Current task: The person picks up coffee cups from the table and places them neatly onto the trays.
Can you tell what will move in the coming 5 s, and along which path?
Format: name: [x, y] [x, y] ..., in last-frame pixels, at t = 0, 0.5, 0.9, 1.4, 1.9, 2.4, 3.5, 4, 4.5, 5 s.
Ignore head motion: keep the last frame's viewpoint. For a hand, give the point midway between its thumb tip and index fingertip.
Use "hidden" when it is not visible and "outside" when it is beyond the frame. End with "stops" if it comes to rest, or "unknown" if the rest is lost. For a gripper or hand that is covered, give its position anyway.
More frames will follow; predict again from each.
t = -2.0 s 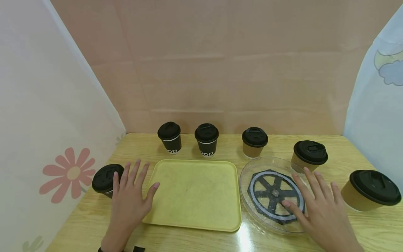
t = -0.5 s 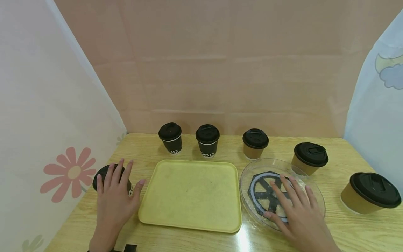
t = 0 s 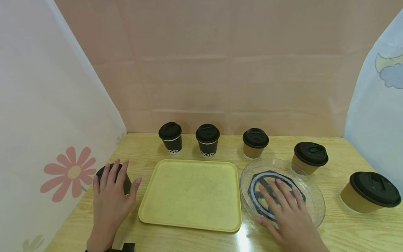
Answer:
left hand: [134, 171] [131, 172] [129, 172] [130, 173] [130, 174] [128, 174] [124, 175] [124, 176] [124, 175] [127, 172]
right hand: [261, 205] [252, 209] [242, 216] [232, 221] [232, 224] [233, 233] [231, 242] [233, 236] [233, 237] [232, 240]

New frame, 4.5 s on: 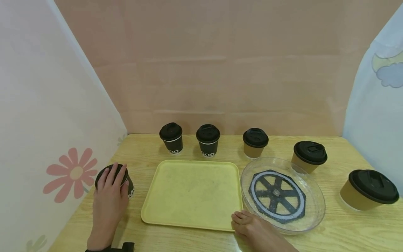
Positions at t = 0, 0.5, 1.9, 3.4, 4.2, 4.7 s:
black paper coffee cup with black lid: [115, 181] [118, 178] [146, 164] [169, 163] stops
left hand: [126, 175] [129, 173] [159, 160] [182, 160] [186, 159] [186, 159]

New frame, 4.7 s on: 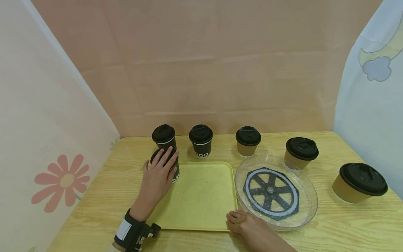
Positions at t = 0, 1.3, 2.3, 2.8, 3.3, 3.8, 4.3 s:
left hand: [179, 161] [165, 134] [163, 138] [161, 134] [167, 136] stops

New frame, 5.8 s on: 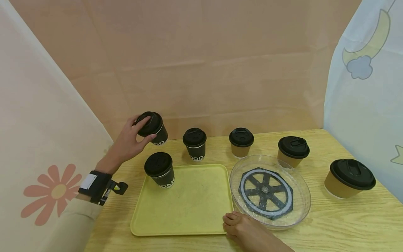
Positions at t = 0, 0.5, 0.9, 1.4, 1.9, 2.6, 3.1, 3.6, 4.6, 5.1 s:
black paper coffee cup with black lid: [152, 128] [154, 127] [158, 127] [163, 131] [167, 140] [171, 155] [174, 166] [177, 177] [180, 194] [181, 194]
left hand: [153, 127] [154, 127] [159, 129] [163, 134] [169, 146] [174, 160] [178, 172] [180, 184] [183, 198] [185, 198]

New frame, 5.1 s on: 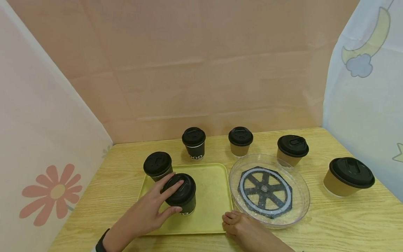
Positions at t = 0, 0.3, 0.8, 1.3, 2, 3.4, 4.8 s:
left hand: [184, 197] [184, 197] [174, 198] [164, 205] [165, 214] [169, 218] [169, 217]
right hand: [225, 234] [226, 234] [226, 234] [226, 234] [226, 233] [221, 226] [206, 162]

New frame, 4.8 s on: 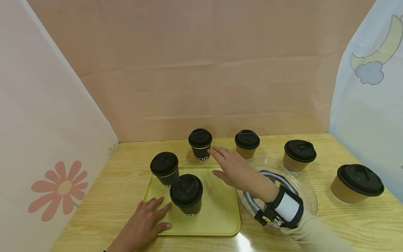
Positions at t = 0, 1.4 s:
right hand: [213, 163] [199, 143]

